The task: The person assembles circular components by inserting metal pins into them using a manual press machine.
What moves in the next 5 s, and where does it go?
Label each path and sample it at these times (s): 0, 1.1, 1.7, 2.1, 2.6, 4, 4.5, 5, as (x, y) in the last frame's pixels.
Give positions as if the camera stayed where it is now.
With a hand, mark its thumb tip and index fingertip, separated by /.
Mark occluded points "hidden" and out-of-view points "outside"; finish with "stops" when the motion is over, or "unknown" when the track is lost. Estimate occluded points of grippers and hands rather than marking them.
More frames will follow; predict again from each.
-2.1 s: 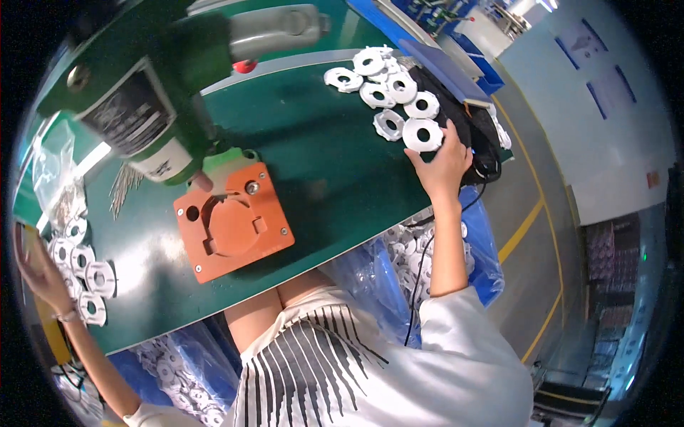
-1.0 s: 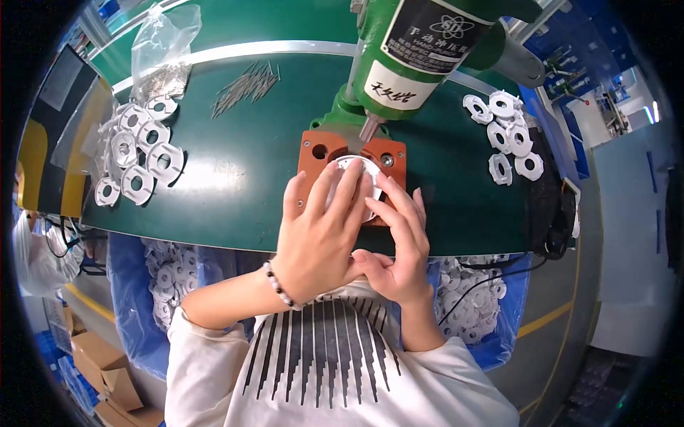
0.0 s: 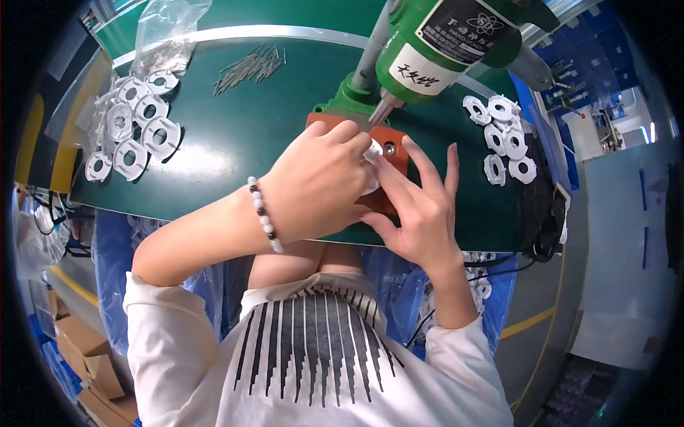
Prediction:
white plastic ring component: (369, 162) (356, 165) stops
thin metal pin: hidden hidden hidden hidden (283, 63) (364, 124) (367, 128) (370, 131)
left hand: (356, 206)/(358, 174) (293, 57)/(278, 49) (288, 69)/(285, 68) (290, 81)/(286, 76) (278, 67)/(278, 63) (360, 127)/(363, 114) (360, 129)/(364, 116) (363, 134)/(367, 121)
right hand: (358, 214)/(384, 167) (437, 102)/(428, 102) (443, 98)/(436, 91) (447, 100)/(441, 91) (449, 101)/(462, 84) (370, 186)/(358, 131) stops

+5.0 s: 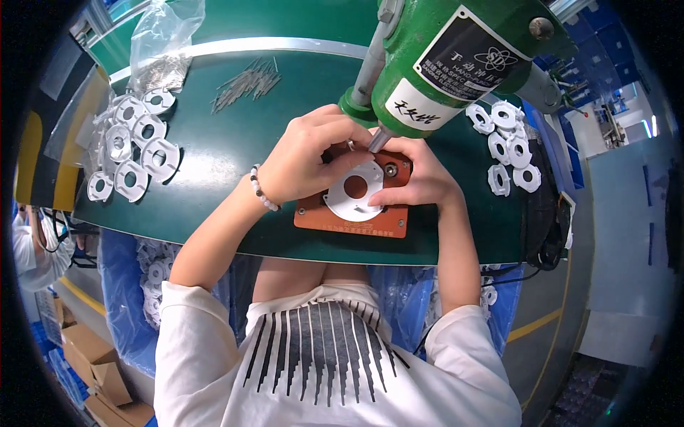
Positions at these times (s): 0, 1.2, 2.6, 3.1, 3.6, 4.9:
white plastic ring component: (356, 188) (355, 188) (369, 189) (369, 189) (369, 189) (212, 86)
press lever with red knob: hidden hidden hidden (521, 236) outside (414, 59)
left hand: (361, 155)/(365, 142) (365, 160)/(364, 147) (339, 140)/(360, 142) (333, 138)/(359, 136) (337, 144)/(363, 138) (208, 72)/(197, 59)

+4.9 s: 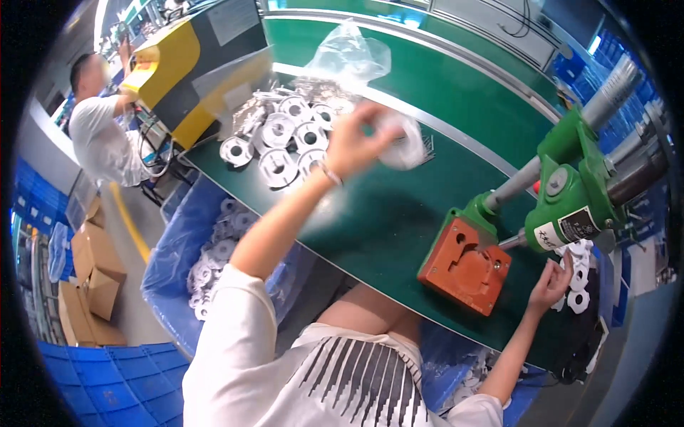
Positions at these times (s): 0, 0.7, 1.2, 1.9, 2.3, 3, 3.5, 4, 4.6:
white plastic ring component: (400, 141) hidden hidden (295, 84) stops
white plastic ring component: hidden (558, 291) (526, 293) (469, 281) (462, 288) (470, 266) stops
left hand: (399, 127)/(391, 110) (297, 43)/(290, 33) (408, 145)/(418, 132) (425, 163)/(433, 150) (423, 163)/(432, 151) (424, 164)/(432, 153) (407, 142)/(413, 132) (409, 164)/(403, 158) (395, 159)/(392, 155)
right hand: (551, 264)/(564, 254) (534, 297)/(545, 291) (519, 301)/(528, 300) (466, 314)/(487, 291) (456, 303)/(460, 282) (433, 330)/(466, 258) (457, 315)/(477, 273) (546, 241)/(530, 243) (538, 240)/(521, 244)

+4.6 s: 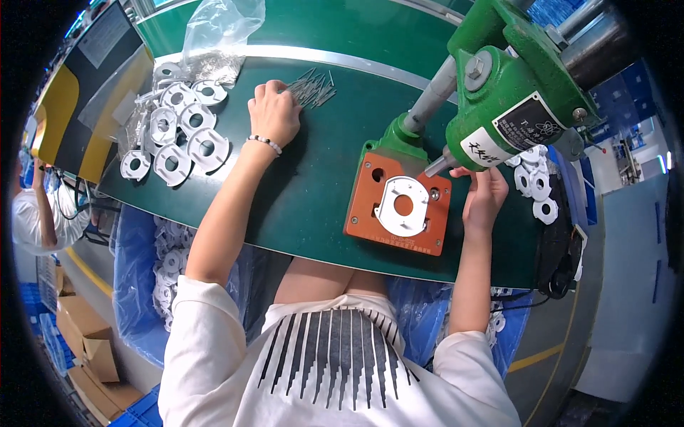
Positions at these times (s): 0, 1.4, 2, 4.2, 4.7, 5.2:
press lever with red knob: hidden hidden hidden hidden (532, 237) (588, 76)
thin metal pin: (284, 90) (369, 132) (415, 172) hidden hidden hidden
left hand: (295, 110)/(291, 106) (361, 136)/(365, 122) (408, 174)/(418, 162) (403, 168)/(424, 167) (385, 163)/(414, 159) (365, 157)/(387, 155)
right hand: (482, 157)/(462, 165) (476, 159)/(459, 165) (432, 195)/(434, 197) unknown

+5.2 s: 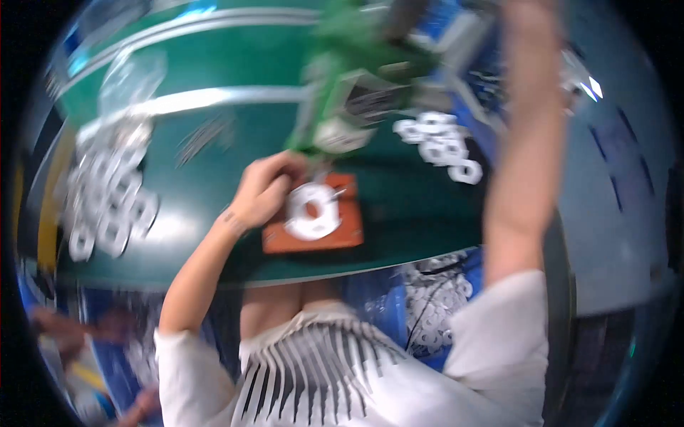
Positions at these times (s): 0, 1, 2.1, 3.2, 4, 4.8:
white plastic ring component: (312, 210) (185, 174) hidden hidden hidden hidden
white plastic ring component: hidden hidden (464, 154) (325, 212) (348, 211) (323, 216)
white plastic ring component: hidden hidden (435, 157) (355, 187) hidden (370, 199)
press lever with red knob: (481, 37) (365, 95) stops
left hand: (281, 180)/(301, 172) (185, 163)/(175, 147) (225, 140)/(232, 125) (234, 145)/(243, 127) (264, 150)/(266, 136) (203, 147)/(190, 141)
right hand: (571, 9)/outside (396, 131)/(388, 134) (427, 166)/(434, 165) (352, 236)/(332, 213) (369, 227)/(346, 206) (384, 239)/(368, 198)

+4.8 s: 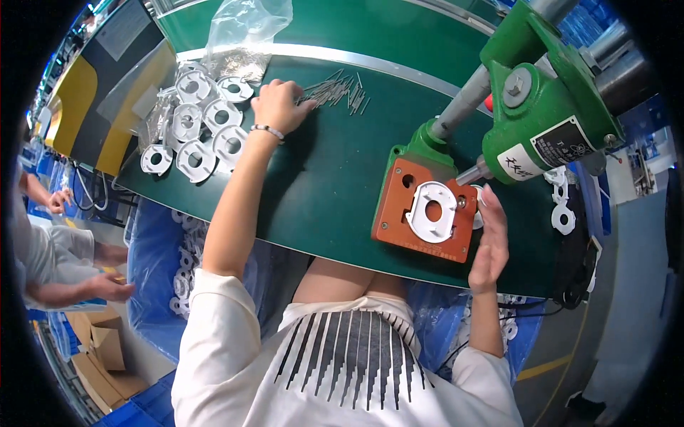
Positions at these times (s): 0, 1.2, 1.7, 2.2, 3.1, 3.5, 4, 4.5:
white plastic ring component: (478, 208) (531, 210) stops
thin metal pin: hidden (347, 109) (416, 131) (433, 140) (449, 176) (449, 179) (448, 182) (447, 185)
left hand: (312, 104)/(298, 95) (345, 99)/(349, 101) (405, 136)/(409, 131) (424, 148)/(426, 143) (439, 180)/(445, 172) (436, 174)/(437, 168) (439, 185)/(444, 175) (438, 188)/(441, 179)
right hand: (481, 252)/(476, 207) (458, 235)/(458, 220) (433, 238)/(432, 220) (417, 239)/(435, 225) (416, 246)/(430, 230) (415, 246)/(431, 228) (416, 251)/(430, 234) unknown

